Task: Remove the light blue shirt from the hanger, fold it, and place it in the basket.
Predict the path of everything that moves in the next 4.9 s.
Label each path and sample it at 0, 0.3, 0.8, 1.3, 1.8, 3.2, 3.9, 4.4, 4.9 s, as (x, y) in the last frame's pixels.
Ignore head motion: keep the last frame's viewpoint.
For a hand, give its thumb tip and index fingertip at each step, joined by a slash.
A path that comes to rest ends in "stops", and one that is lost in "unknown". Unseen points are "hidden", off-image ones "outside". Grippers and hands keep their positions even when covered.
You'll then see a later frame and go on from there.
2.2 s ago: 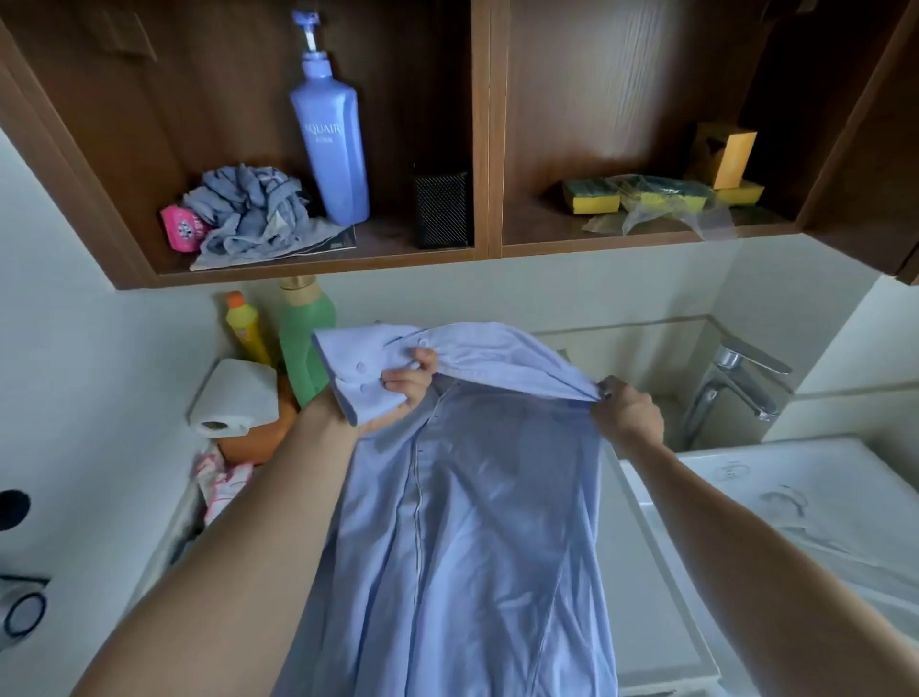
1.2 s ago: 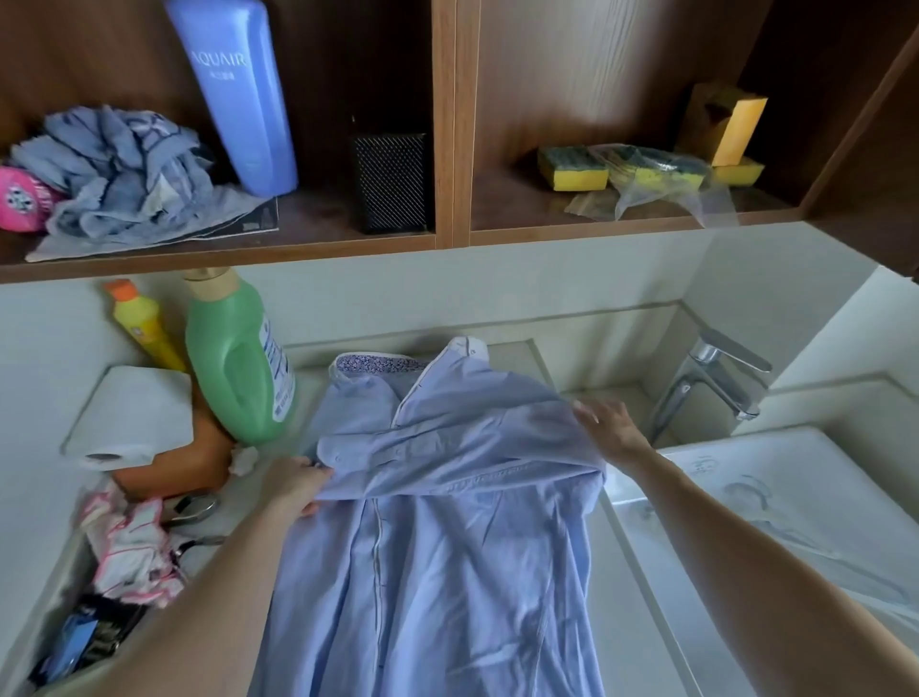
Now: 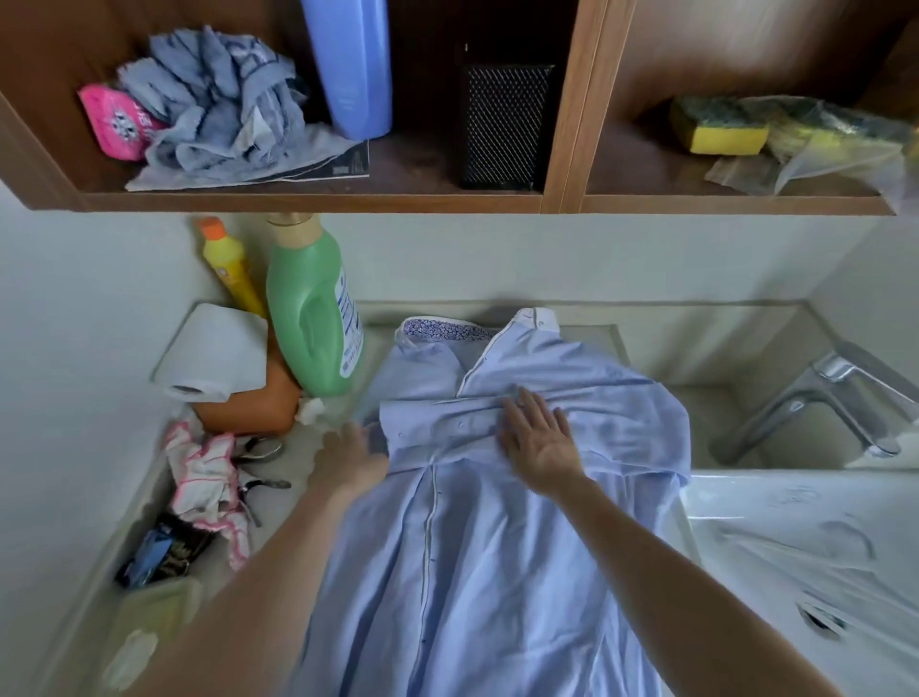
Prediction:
light blue shirt: (495, 517) (499, 520) (485, 526) (494, 527) (478, 525) (481, 514) (465, 541) (479, 546) (479, 544)
left hand: (386, 451)/(367, 437) (380, 488)/(360, 473) (362, 430)/(334, 447) (370, 487)/(388, 462) (343, 429)/(341, 444) (420, 466)/(409, 417) (341, 432)/(319, 422) (357, 469)/(341, 461) (370, 317)/(381, 284)
right hand: (503, 435)/(509, 401) (526, 435)/(531, 400) (518, 426)/(523, 392) (497, 454)/(502, 413) (438, 463)/(451, 399) (633, 413)/(662, 417) (284, 526)/(294, 517) (401, 357)/(391, 368) (424, 361)/(406, 283)

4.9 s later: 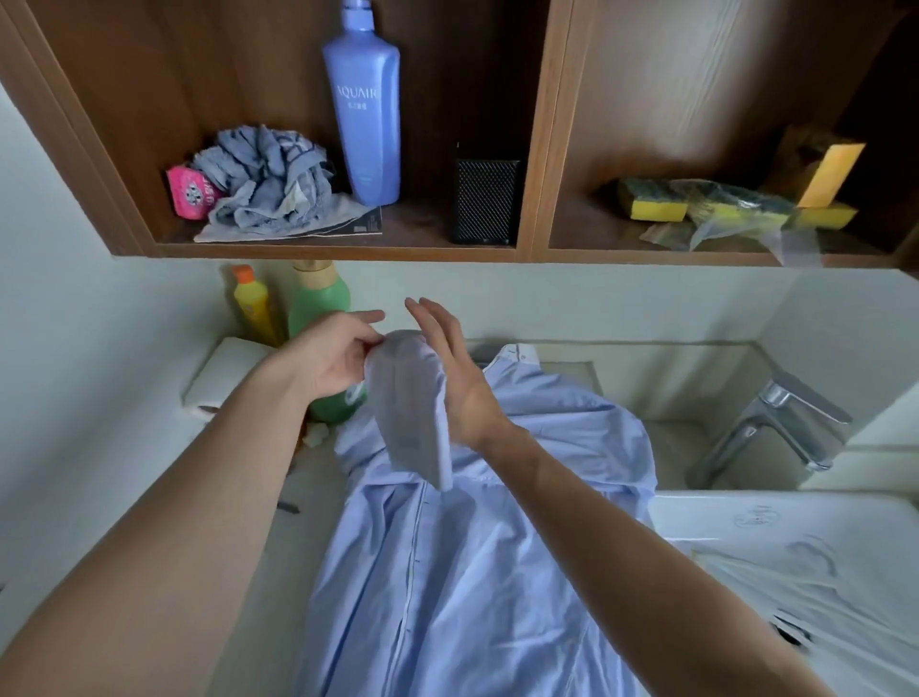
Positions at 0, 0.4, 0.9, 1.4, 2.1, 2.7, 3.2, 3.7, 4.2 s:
light blue shirt: (467, 532) (477, 531) (476, 525) (482, 521) (478, 522) (473, 518) (472, 519) (480, 516) (481, 510)
left hand: (379, 341)/(388, 316) (408, 395)/(436, 372) (410, 382)/(409, 397) (414, 389)/(409, 389) (413, 459)/(408, 440) (334, 462)/(348, 470) (393, 430)/(385, 415) (425, 461)/(408, 421) (419, 428)/(404, 406)
right hand: (422, 376)/(410, 312) (491, 359)/(490, 364) (543, 390)/(536, 370) (582, 382)/(582, 386) (558, 428)/(570, 395) (609, 336)/(613, 362) (622, 376)/(620, 384) (582, 437)/(595, 417) (565, 422)/(583, 404)

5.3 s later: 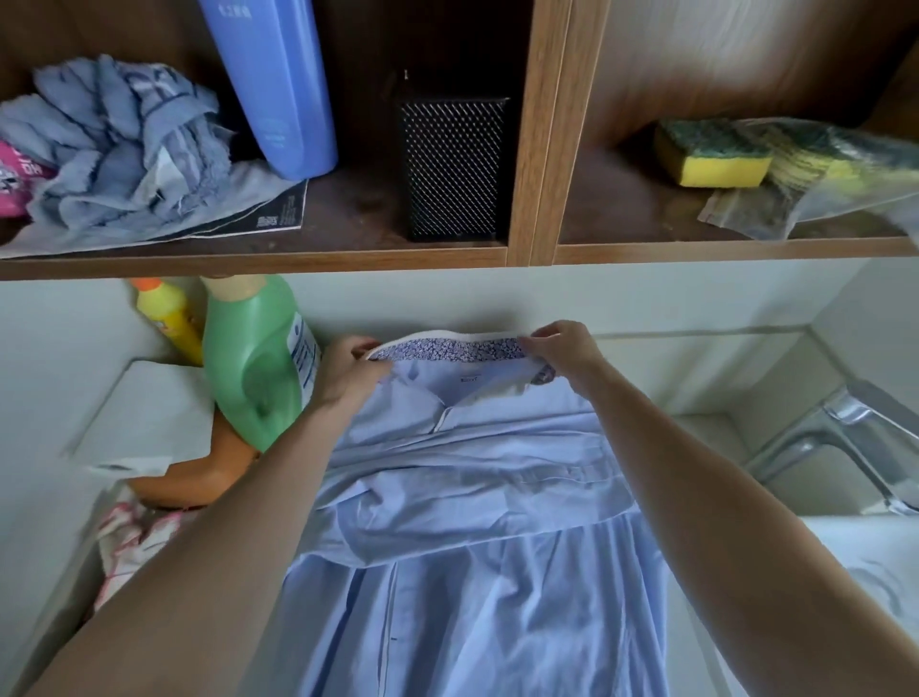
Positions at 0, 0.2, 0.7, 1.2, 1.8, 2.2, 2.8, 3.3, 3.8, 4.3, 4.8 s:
light blue shirt: (474, 539) (471, 562) (480, 628) (482, 618) (478, 628) (462, 624) (457, 641) (466, 667) (481, 610) (487, 634) (493, 667)
left hand: (395, 366)/(389, 352) (372, 393)/(367, 400) (376, 564)/(351, 579) (407, 568)/(381, 492) (334, 523)/(308, 535) (299, 515)/(292, 487) (311, 531)/(338, 513) (355, 616)/(329, 564) (386, 507)/(374, 468) (319, 669)/(318, 626) outside/(355, 656)
right hand: (519, 340)/(529, 346) (566, 361)/(548, 344) (569, 513)/(585, 535) (585, 486)/(558, 461) (506, 480)/(511, 442) (584, 510)/(566, 476) (563, 530)/(536, 510) (576, 587)/(592, 536) (598, 496)/(606, 457) (594, 642)/(592, 627) outside/(401, 689)

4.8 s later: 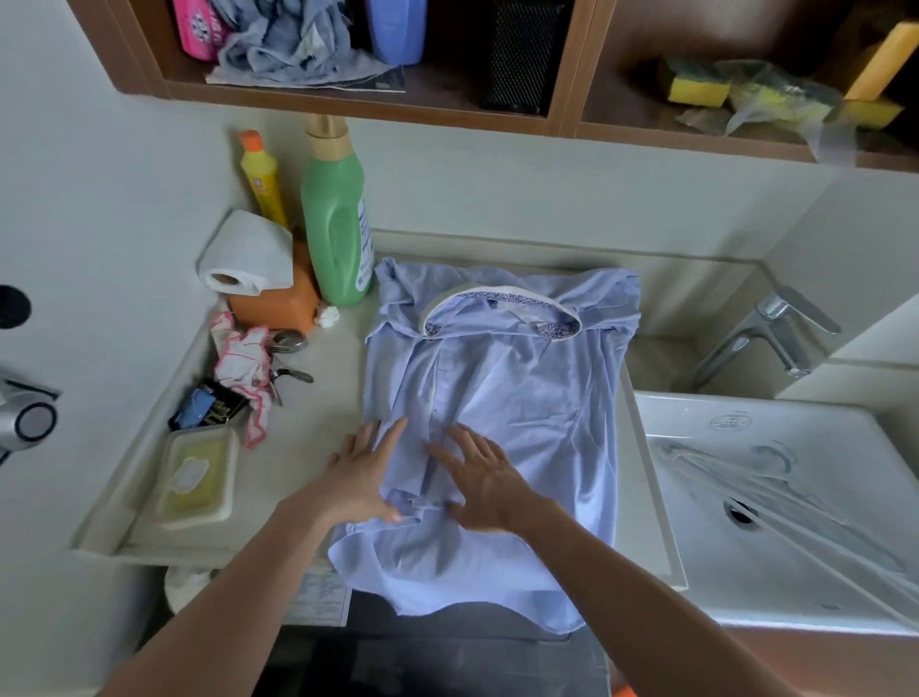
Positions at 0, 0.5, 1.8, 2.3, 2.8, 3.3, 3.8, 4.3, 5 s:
light blue shirt: (495, 431) (488, 437) (491, 433) (493, 423) (494, 384) (488, 395) (494, 369) (510, 379) (507, 385)
left hand: (402, 516)/(399, 421) (389, 405)/(395, 408) (403, 451)/(414, 453) (434, 395)/(425, 397) (435, 307)/(460, 285) (433, 302)/(437, 262) (418, 263)/(412, 244) (392, 339)/(406, 343) (440, 339)/(420, 304)
right hand: (446, 500)/(432, 440) (524, 382)/(519, 388) (484, 441)/(480, 439) (482, 430)/(479, 425) (546, 306)/(522, 292) (553, 292)/(539, 273) (581, 254)/(579, 241) (570, 340)/(569, 344) (562, 309)/(575, 293)

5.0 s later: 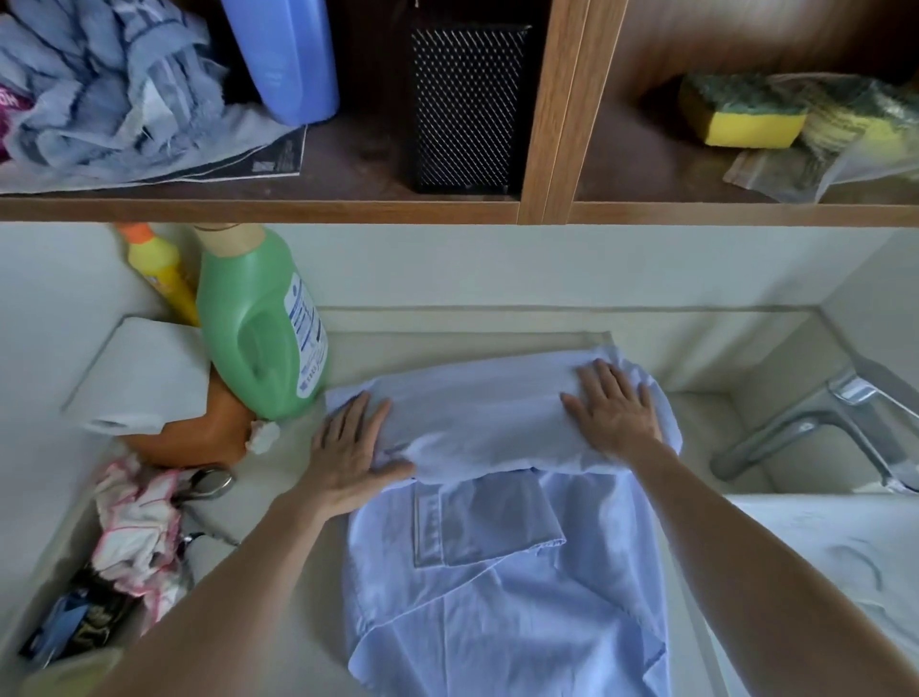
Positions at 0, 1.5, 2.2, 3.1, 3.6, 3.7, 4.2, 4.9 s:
light blue shirt: (503, 510) (493, 553) (490, 534) (487, 584) (505, 587) (502, 593) (470, 605) (496, 587)
left hand: (409, 461)/(386, 404) (285, 546)/(285, 554) (403, 564)/(355, 473) (441, 568)/(420, 519) (474, 541)/(456, 511) (481, 547)/(460, 522) (447, 566)/(420, 475) (459, 514)/(459, 464)
right hand: (568, 397)/(583, 369) (596, 559)/(600, 546) (602, 488)/(612, 451) (539, 527)/(546, 466) (584, 602)/(637, 529) (566, 600)/(619, 520) (530, 592)/(542, 506) (561, 530)/(601, 545)

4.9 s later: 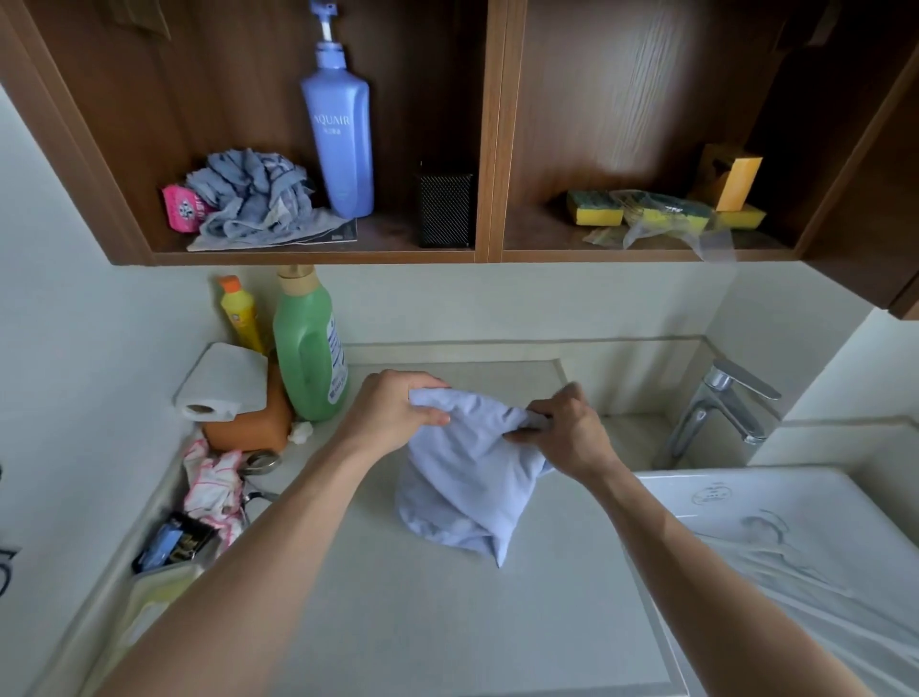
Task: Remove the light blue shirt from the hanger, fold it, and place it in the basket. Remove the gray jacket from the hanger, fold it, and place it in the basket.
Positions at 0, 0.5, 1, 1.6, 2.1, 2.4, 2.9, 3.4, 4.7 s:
light blue shirt: (471, 467) (483, 515) (548, 625) outside outside outside outside outside outside
left hand: (447, 420)/(447, 392) (521, 449)/(528, 430) (526, 607)/(489, 571) (715, 662)/outside outside outside outside outside outside
right hand: (509, 434)/(532, 438) (506, 476)/(525, 448) (602, 551)/(606, 545) outside outside outside outside outside outside

